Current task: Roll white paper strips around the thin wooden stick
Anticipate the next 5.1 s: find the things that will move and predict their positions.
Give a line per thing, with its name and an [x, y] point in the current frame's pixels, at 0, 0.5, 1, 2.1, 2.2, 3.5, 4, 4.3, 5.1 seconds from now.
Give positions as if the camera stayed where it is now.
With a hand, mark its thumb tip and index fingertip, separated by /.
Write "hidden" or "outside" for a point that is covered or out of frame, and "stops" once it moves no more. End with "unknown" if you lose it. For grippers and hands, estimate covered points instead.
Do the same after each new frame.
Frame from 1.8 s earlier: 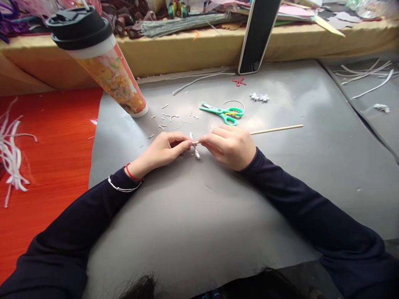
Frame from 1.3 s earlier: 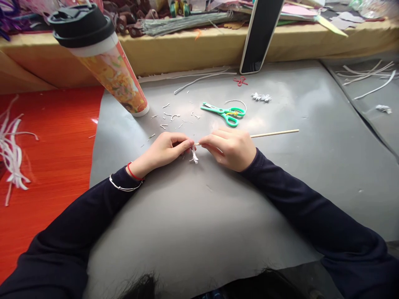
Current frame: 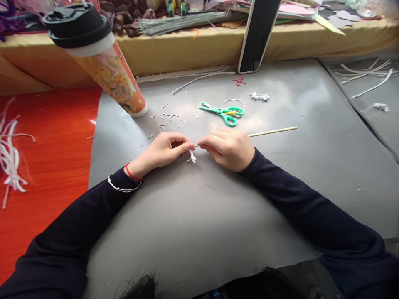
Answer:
left hand: [195, 145]/[192, 152] [195, 146]/[192, 153] [195, 146]/[193, 152] [193, 143]/[191, 153] [194, 143]/[192, 153] [195, 147]/[193, 152] [195, 148]/[193, 152] [196, 147]/[194, 151] [195, 146]/[196, 144]

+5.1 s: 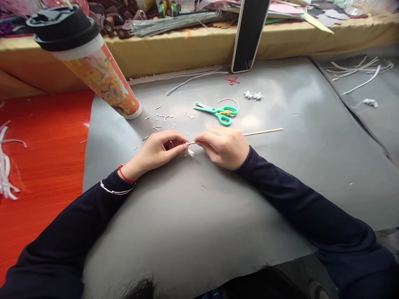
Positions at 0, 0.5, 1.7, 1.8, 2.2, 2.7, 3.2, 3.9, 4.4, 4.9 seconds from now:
thin wooden stick: [244, 135] [243, 133] [243, 141] [243, 141] [242, 139] [241, 139] [240, 141] [234, 121] [242, 111] [239, 112]
white paper strip with rolled cluster: [189, 150] [188, 150] [188, 149] [187, 149] [187, 149] [186, 149] [186, 152] [183, 139] [186, 115] [186, 118]
left hand: [189, 147]/[191, 145] [187, 147]/[187, 147] [187, 147]/[189, 148] [187, 146]/[189, 148] [186, 145]/[188, 148] [186, 147]/[189, 150] [186, 148]/[188, 152] [183, 136]/[185, 140] [187, 109]/[189, 119] [188, 116]/[191, 121]
right hand: [201, 142]/[197, 143] [202, 142]/[198, 141] [199, 144]/[191, 143] [200, 144]/[188, 142] [201, 145]/[188, 144] [197, 147]/[187, 144] [197, 150]/[187, 148] [196, 134]/[190, 133] [202, 113]/[196, 109] [202, 115]/[197, 114]

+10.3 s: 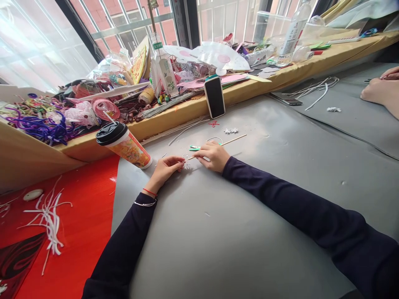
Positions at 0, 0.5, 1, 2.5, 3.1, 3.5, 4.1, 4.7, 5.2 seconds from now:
thin wooden stick: [221, 145] [222, 145] [226, 154] stops

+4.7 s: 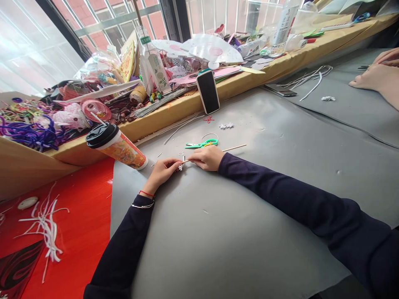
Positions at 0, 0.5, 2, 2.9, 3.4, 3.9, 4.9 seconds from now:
thin wooden stick: [221, 151] [221, 151] [216, 144] [218, 147] [218, 147] [218, 147] [221, 150]

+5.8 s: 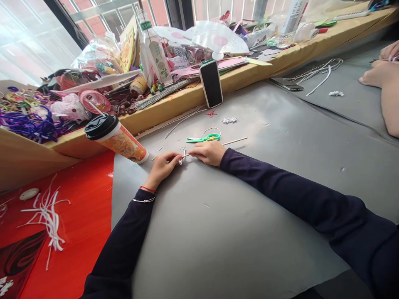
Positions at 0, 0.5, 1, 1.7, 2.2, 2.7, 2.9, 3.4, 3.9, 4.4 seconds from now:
thin wooden stick: [222, 145] [221, 144] [221, 143] [213, 140] [215, 139] [217, 139] [218, 142] [217, 137] [224, 135] [218, 143]
white paper strip with rolled cluster: [183, 158] [183, 158] [183, 153] [178, 149] [179, 147] [179, 148] stops
left hand: [182, 157]/[183, 158] [182, 157]/[183, 158] [182, 154]/[184, 154] [177, 153]/[183, 153] [178, 152]/[183, 152] [180, 155]/[183, 156] [181, 155]/[184, 156] [182, 155]/[184, 155] [178, 153]/[179, 151] [180, 151]/[182, 148]
right hand: [193, 155]/[188, 154] [193, 155]/[189, 154] [193, 152]/[189, 151] [192, 151]/[186, 151] [191, 149]/[186, 150] [191, 152]/[187, 152] [192, 152]/[187, 152] [193, 151]/[188, 152] [196, 144]/[192, 142] [181, 147]/[186, 150]

